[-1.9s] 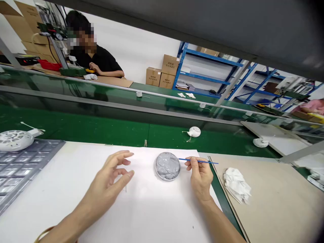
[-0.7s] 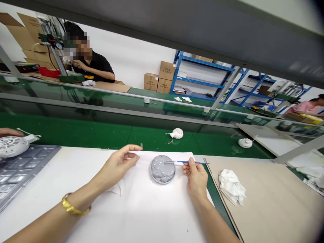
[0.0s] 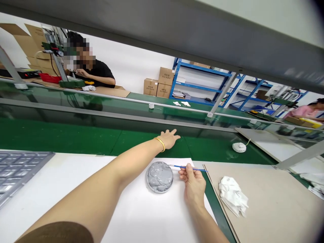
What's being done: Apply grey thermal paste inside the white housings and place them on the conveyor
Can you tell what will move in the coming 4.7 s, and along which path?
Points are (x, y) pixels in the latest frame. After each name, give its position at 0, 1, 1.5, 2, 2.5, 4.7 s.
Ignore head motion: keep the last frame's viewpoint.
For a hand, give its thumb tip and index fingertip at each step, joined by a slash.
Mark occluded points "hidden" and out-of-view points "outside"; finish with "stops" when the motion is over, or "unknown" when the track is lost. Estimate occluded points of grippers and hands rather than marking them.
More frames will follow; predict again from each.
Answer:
thin blue brush: (188, 168) (191, 169) (188, 171) (175, 188) (177, 190) (193, 174)
round white housing: hidden (123, 139) (129, 206) (129, 205) (125, 205) outside
left hand: (176, 144)/(179, 137) (131, 141)/(127, 131) (136, 216)/(140, 185) (142, 224)/(140, 188) (140, 224)/(138, 188) (91, 174)/(80, 150)
right hand: (188, 164)/(187, 167) (190, 165)/(190, 167) (188, 167)/(187, 169) (180, 183)/(177, 185) (178, 189)/(177, 188) (190, 171)/(189, 171)

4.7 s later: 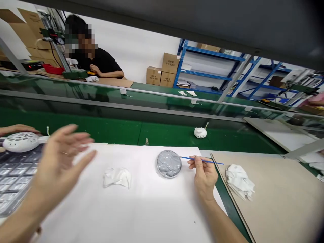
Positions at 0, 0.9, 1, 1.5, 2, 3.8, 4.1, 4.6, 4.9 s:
thin blue brush: (201, 161) (198, 156) (198, 156) (197, 156) (198, 157) (198, 156) (195, 157) (191, 161) (182, 171)
round white housing: (200, 133) (200, 133) (200, 133) (200, 133) (181, 128) hidden (145, 188) (149, 186) (149, 185)
left hand: (107, 159)/(95, 137) (165, 208)/(169, 206) (166, 208)/(169, 206) (165, 205)/(168, 205) (174, 139)/(187, 137) unknown
right hand: (198, 158)/(197, 158) (195, 154)/(193, 155) (195, 154)/(193, 155) (198, 152)/(197, 156) (199, 153)/(197, 156) (200, 150)/(198, 157) (197, 154)/(197, 159) (193, 157)/(193, 161) (183, 167)/(182, 171)

